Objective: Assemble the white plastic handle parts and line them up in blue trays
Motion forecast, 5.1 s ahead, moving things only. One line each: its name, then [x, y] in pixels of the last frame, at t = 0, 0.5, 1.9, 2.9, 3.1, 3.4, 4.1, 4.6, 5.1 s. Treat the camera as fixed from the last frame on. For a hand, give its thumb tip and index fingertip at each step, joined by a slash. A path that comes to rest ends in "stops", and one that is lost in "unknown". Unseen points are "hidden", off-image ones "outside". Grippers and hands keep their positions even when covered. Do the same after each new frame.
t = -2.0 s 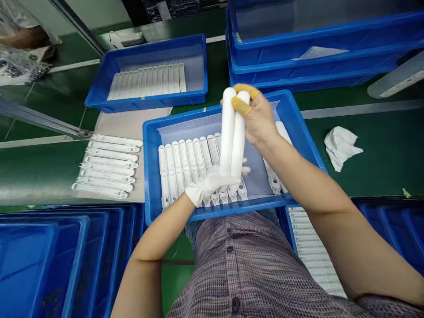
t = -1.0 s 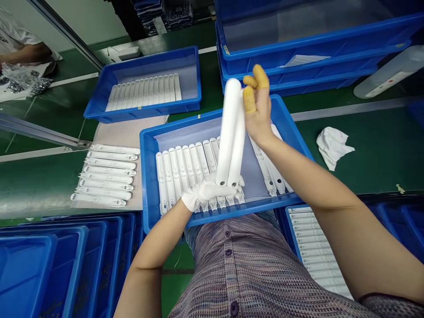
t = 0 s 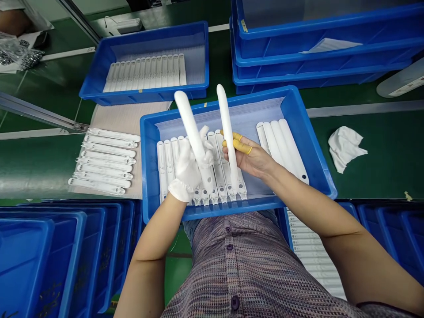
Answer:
white plastic handle: [195, 141] [208, 145] [203, 157] [246, 165] stops
white plastic handle: [228, 139] [227, 142] [222, 148] [256, 163] stops
white plastic handle: [266, 150] [266, 150] [266, 150] [266, 159] [263, 156] [237, 161] [205, 145] [199, 154] [203, 156]
white plastic handle: [276, 152] [276, 152] [276, 152] [276, 152] [276, 152] [276, 152] [262, 141] [219, 147] [222, 147]
left hand: [190, 134]/[205, 128] [211, 144]/[212, 136] [207, 145]/[222, 144] [254, 164]/[252, 146] [260, 152]/[259, 142] [243, 150]/[245, 148] [203, 140]/[214, 132] [197, 142]/[210, 134] [195, 142]/[208, 135]
right hand: [230, 140]/[225, 134] [229, 146]/[222, 139] [230, 155]/[221, 138] [266, 148]/[266, 138] [260, 141]/[255, 132] [263, 129]/[261, 120] [257, 148]/[253, 138] [218, 150]/[219, 139] [226, 140]/[213, 146]

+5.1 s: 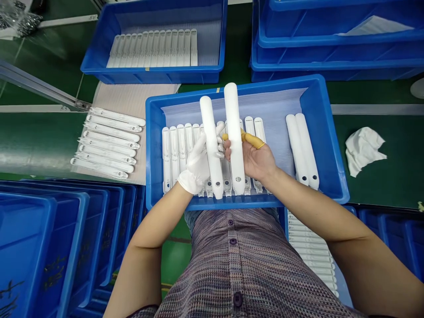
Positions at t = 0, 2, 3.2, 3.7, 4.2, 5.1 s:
white plastic handle: [212, 147] [241, 122] [222, 114] [223, 111] [255, 119] [260, 123]
white plastic handle: [235, 139] [273, 124] [269, 107] [262, 106] [271, 116] [255, 149]
left hand: [205, 131]/[219, 125] [248, 181]/[240, 181] [247, 169]/[243, 165] [246, 168]/[242, 155] [249, 178]/[235, 184] [248, 178]/[234, 184]
right hand: [240, 131]/[223, 137] [214, 171]/[204, 148] [252, 126]/[249, 113] [287, 104]/[267, 104] [254, 144]/[255, 141] [266, 141]/[254, 148]

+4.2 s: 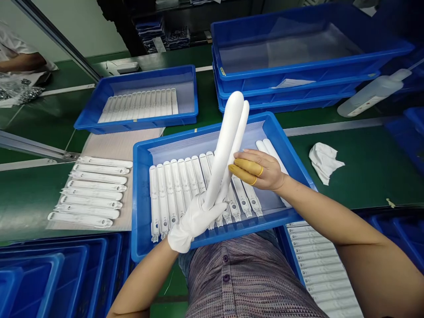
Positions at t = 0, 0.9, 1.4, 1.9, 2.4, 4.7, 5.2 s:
white plastic handle: [223, 152] [229, 154] [229, 155] [201, 153] [210, 164] [105, 163] hidden
white plastic handle: [235, 148] [228, 178] [228, 179] [229, 155] [225, 150] [258, 181] [258, 181]
left hand: [229, 204]/[219, 212] [229, 204]/[218, 212] [231, 205]/[220, 213] [229, 195]/[235, 208] [241, 200]/[244, 208] [120, 143]/[122, 147] unknown
right hand: [228, 172]/[229, 169] [237, 168]/[229, 175] [235, 168]/[227, 175] [224, 166]/[220, 159] [217, 175]/[225, 162] [263, 157]/[260, 157] [259, 156]/[256, 155]

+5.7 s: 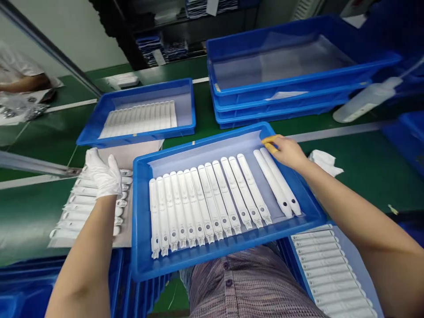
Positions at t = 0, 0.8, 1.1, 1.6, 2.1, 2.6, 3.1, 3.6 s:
white plastic handle: [273, 183] [282, 187] [268, 179] [207, 184] [203, 181] [203, 184] [206, 185] [200, 183]
white plastic handle: [281, 181] [291, 188] [277, 175] [225, 162] [221, 177] [222, 182] [221, 183] [215, 177]
left hand: [123, 152]/[104, 141] [286, 184]/[276, 170] [291, 185]/[287, 178] [215, 169]/[220, 170] [205, 180]/[209, 176] [200, 176]/[212, 177] [201, 176]/[210, 174] [209, 188]/[214, 194]
right hand: [270, 150]/[265, 149] [255, 142]/[256, 146] [262, 146]/[257, 141] [225, 173]/[223, 169] [222, 180]/[217, 174] [222, 180]/[221, 172] [221, 182]/[219, 169] [219, 194]/[213, 176]

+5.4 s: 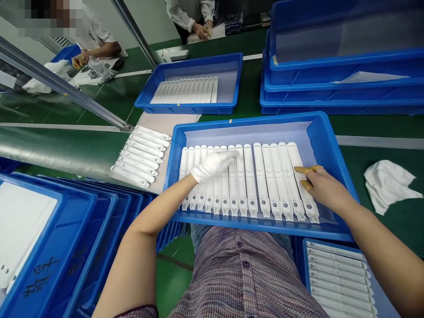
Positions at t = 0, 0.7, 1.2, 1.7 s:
left hand: [231, 160]/[238, 155] [205, 149]/[212, 137] [224, 151]/[232, 139] [240, 153]/[252, 138]
right hand: [303, 180]/[297, 176] [316, 166]/[312, 150] stops

